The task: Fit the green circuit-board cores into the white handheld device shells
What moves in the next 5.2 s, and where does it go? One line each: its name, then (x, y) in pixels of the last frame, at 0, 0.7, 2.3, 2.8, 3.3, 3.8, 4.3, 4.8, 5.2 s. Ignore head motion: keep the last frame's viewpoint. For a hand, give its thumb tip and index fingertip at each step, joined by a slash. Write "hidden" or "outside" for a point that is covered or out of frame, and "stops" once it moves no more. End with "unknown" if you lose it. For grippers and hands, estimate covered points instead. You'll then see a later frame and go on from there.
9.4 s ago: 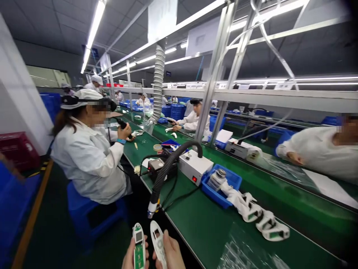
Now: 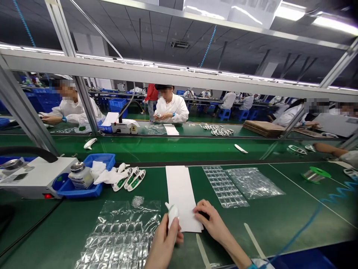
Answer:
white device body with green circuit board: (173, 217) (172, 228) (165, 235) (175, 150) (166, 148) stops
white front shell with screen window: (175, 217) (173, 228) (165, 236) (175, 150) (166, 148) stops
white device body with green circuit board: (136, 180) (136, 180) (136, 180) (139, 176) (133, 191) (108, 208) (81, 222) (59, 236) (73, 242)
white cleaning cloth: (102, 173) (102, 173) (102, 173) (102, 173) (102, 173) (108, 177) (94, 170) (81, 172) (74, 226)
left hand: (177, 217)/(181, 225) (167, 207)/(182, 227) (157, 227)/(159, 226) (140, 180)/(141, 173) (136, 185)/(138, 184) (110, 198)/(114, 197) (76, 211)/(89, 207) (53, 226)/(65, 221) (68, 231)/(80, 223)
right hand: (196, 212)/(194, 214) (187, 217)/(190, 228) (153, 222)/(150, 221) (171, 151)/(172, 151) (164, 170)/(163, 174) (112, 178)/(116, 177) (80, 158)/(83, 162) (73, 175)/(70, 180) (75, 232)/(57, 242)

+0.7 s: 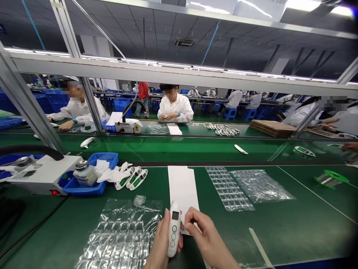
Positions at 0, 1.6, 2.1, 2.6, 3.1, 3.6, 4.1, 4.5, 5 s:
white device body with green circuit board: (174, 228) (166, 235) (178, 149) (168, 147) stops
white front shell with screen window: (175, 228) (166, 236) (178, 149) (168, 147) stops
white device body with green circuit board: (138, 179) (138, 179) (141, 175) (134, 191) (110, 206) (83, 219) (63, 232) (76, 238) (80, 238)
white cleaning cloth: (105, 171) (105, 171) (105, 171) (105, 171) (110, 176) (97, 168) (84, 171) (75, 223) (78, 227)
left hand: (167, 208)/(183, 229) (157, 228)/(159, 226) (141, 179)/(143, 172) (137, 185)/(139, 183) (111, 197)/(116, 195) (78, 208)/(92, 205) (57, 222)/(68, 217) (71, 228)/(82, 220) (75, 232)/(89, 225)
right hand: (187, 220)/(190, 230) (152, 222)/(150, 222) (174, 151)/(175, 151) (166, 170)/(165, 174) (114, 176)/(119, 176) (84, 157)/(87, 160) (77, 173)/(74, 178) (77, 229)/(60, 238) (84, 228)/(68, 239)

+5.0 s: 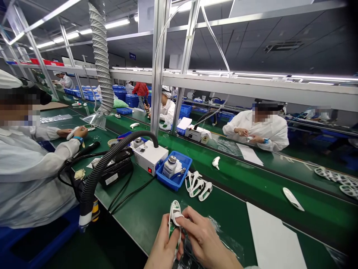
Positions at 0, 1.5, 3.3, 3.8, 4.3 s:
white device body with green circuit board: (174, 226) (176, 227) (71, 261) (78, 258) outside
white cleaning cloth: (177, 217) (180, 217) (186, 175) stops
white front shell with screen window: (293, 199) (293, 199) hidden (243, 256) outside
left hand: (182, 223)/(179, 218) (183, 225)/(181, 223) (72, 241)/(84, 243) (79, 242)/(90, 243) outside

